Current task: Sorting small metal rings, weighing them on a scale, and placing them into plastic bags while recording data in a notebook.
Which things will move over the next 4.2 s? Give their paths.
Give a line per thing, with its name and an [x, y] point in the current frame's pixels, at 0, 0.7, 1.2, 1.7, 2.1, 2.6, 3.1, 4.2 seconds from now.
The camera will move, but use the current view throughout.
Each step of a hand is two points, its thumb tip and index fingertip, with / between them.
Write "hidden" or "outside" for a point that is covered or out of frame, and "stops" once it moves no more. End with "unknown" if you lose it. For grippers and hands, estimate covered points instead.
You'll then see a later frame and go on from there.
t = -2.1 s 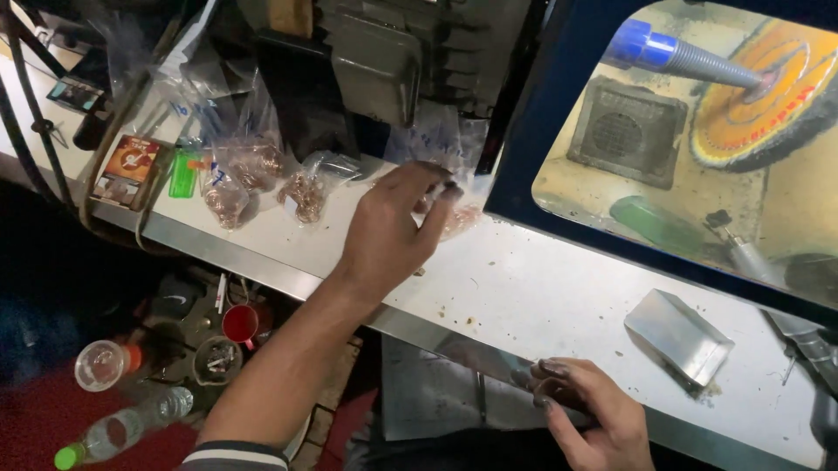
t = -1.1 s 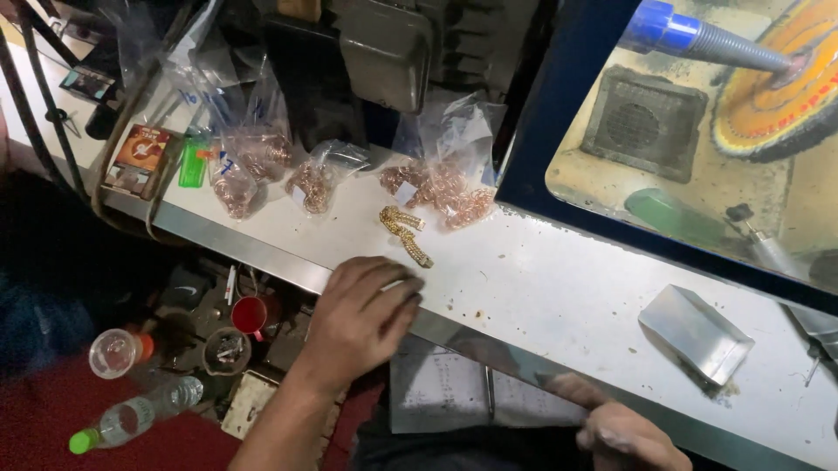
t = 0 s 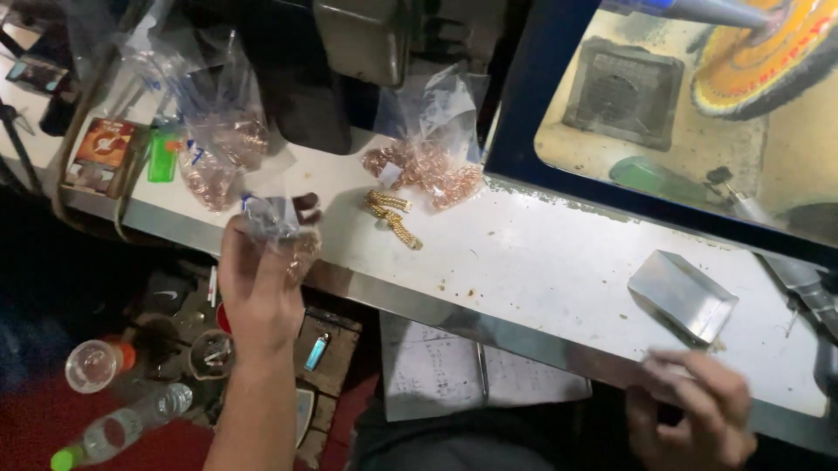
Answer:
small clear plastic bag with white label: [281, 235] [591, 300] [569, 290] [555, 298] [561, 294] [561, 293] [568, 262] [628, 275]
pile of thin copper rings: [299, 255] [443, 272] [533, 283] [521, 292] [525, 289] [527, 289] [555, 287] [614, 285]
left hand: [286, 239]/[276, 225] [551, 327]/[571, 270] [521, 315]/[522, 247] [505, 305]/[489, 267] [503, 285]/[495, 283] [491, 290]/[509, 273] [543, 295]/[539, 295] [538, 303]/[548, 289]
right hand: [636, 379]/[657, 363] [601, 359]/[646, 314] [644, 320]/[661, 280] [610, 323]/[606, 309] [623, 319]/[617, 302] [635, 310]/[635, 294] [537, 331]/[562, 306] [690, 321]/[697, 305]

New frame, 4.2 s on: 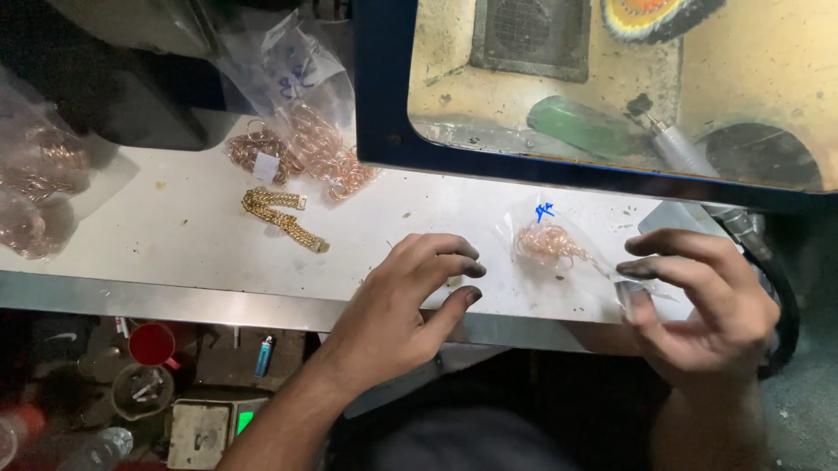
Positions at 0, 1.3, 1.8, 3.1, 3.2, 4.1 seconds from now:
small clear plastic bag with white label: [560, 249] [538, 297] [442, 297] [284, 278] [268, 281] [268, 281]
pile of thin copper rings: [550, 246] [534, 230] stops
left hand: [470, 292]/[478, 274] [458, 350]/[450, 248] [366, 314]/[377, 306] [393, 346]/[382, 309] [435, 342]/[426, 314] [436, 304]/[433, 278]
right hand: [629, 283]/[634, 262] [561, 323]/[609, 213] [532, 319]/[521, 329] [627, 203]/[630, 205] [628, 198]/[620, 194] [615, 201]/[630, 205]

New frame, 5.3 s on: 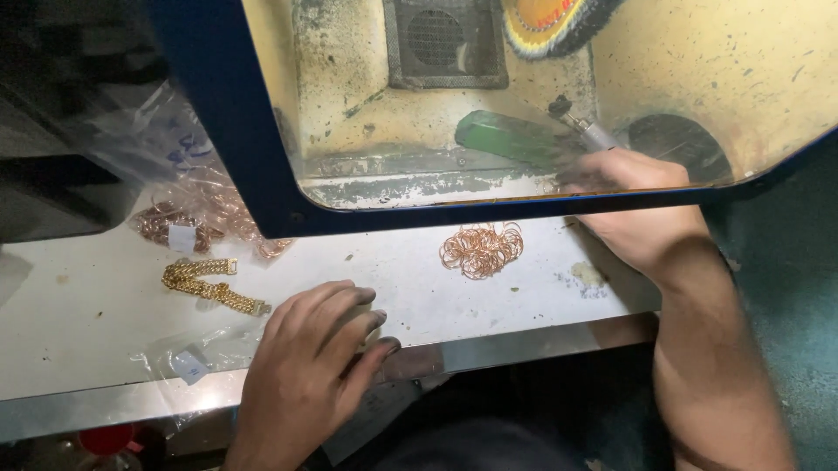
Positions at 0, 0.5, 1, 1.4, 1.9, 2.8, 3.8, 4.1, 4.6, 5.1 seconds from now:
pile of thin copper rings: [481, 249] [476, 252] [446, 267] stops
right hand: [571, 197]/[570, 175] [507, 270]/[507, 236] [500, 290]/[501, 267] [543, 269]/[539, 255] [552, 279]/[557, 241] [564, 197]/[562, 186] [522, 201]/[524, 207] [553, 246]/[559, 232] [543, 251]/[551, 238] [536, 267]/[536, 228]

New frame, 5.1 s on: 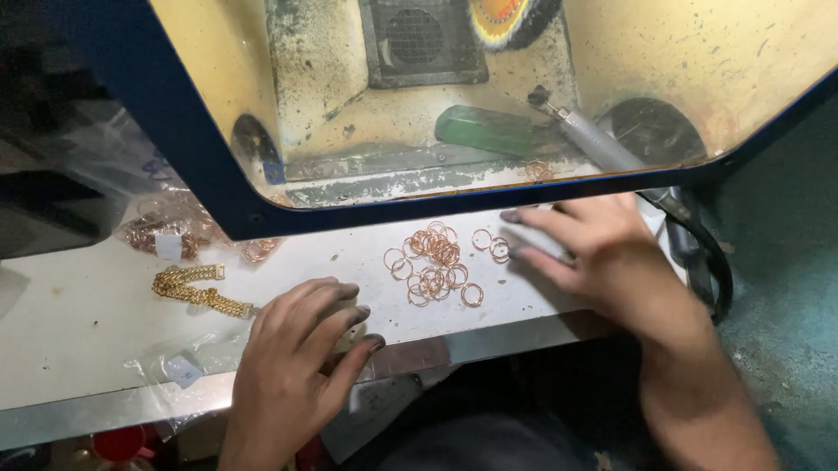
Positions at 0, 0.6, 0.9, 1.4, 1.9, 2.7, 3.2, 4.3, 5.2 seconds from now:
right hand: [521, 258]/[519, 219] [520, 279]/[519, 239] [545, 282]/[542, 260] [528, 303]/[540, 283] [537, 302]/[538, 273] [496, 262]/[498, 246] [512, 269]/[510, 250] [454, 252]/[445, 233] [497, 246]/[491, 234]

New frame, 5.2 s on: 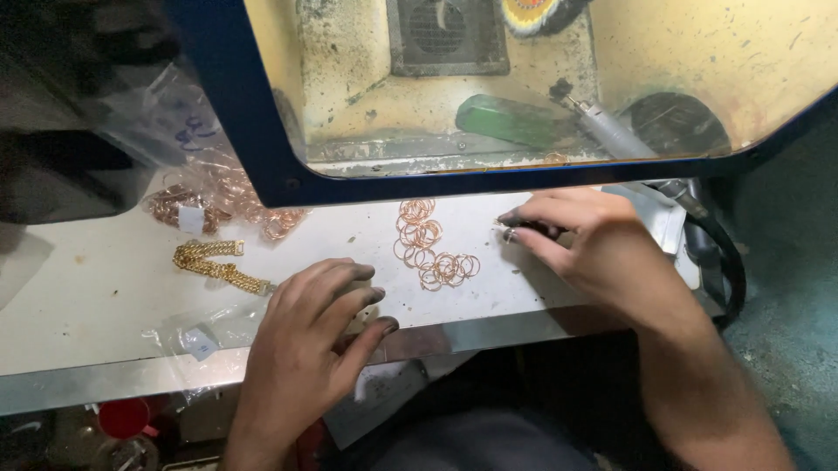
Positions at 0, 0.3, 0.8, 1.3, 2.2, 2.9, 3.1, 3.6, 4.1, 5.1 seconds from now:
small cluster of copper rings: [505, 232] [567, 260] [572, 254] [586, 247] [565, 254] [579, 256] stops
rectangular metal scoop: [652, 216] [652, 216] [652, 216] [652, 216] [652, 216] [650, 232] [653, 245] [668, 258] stops
right hand: [514, 234]/[509, 221] [592, 267]/[588, 245] [604, 263]/[611, 242] [475, 279]/[471, 255] [581, 260]/[585, 244] [646, 269]/[651, 256] [651, 286]/[666, 272] [543, 293]/[550, 241] [535, 217]/[538, 174] [413, 277]/[410, 213]

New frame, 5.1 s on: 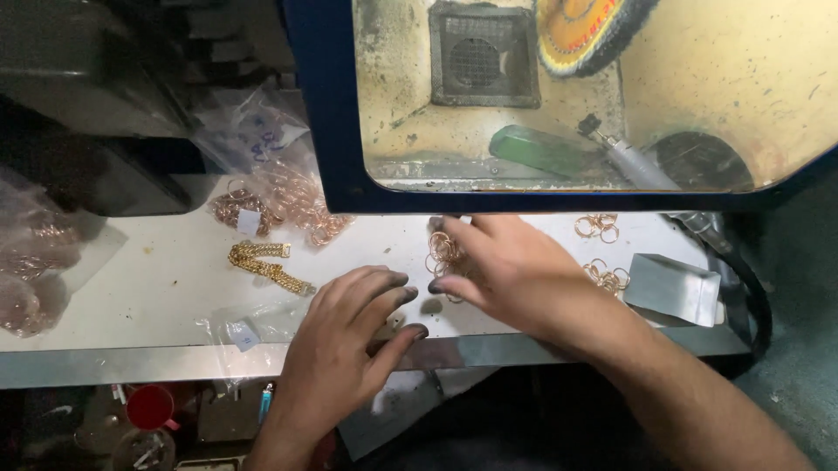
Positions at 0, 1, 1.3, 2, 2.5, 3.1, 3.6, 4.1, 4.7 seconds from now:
pile of thin copper rings: [446, 258] [444, 279] stops
right hand: [440, 288]/[441, 228] [493, 277]/[491, 252] [500, 266]/[503, 256] [508, 248]/[505, 234] [532, 234]/[528, 222] [540, 258]/[541, 238] [529, 237]/[545, 219] [506, 264]/[507, 249] [559, 215]/[556, 216]

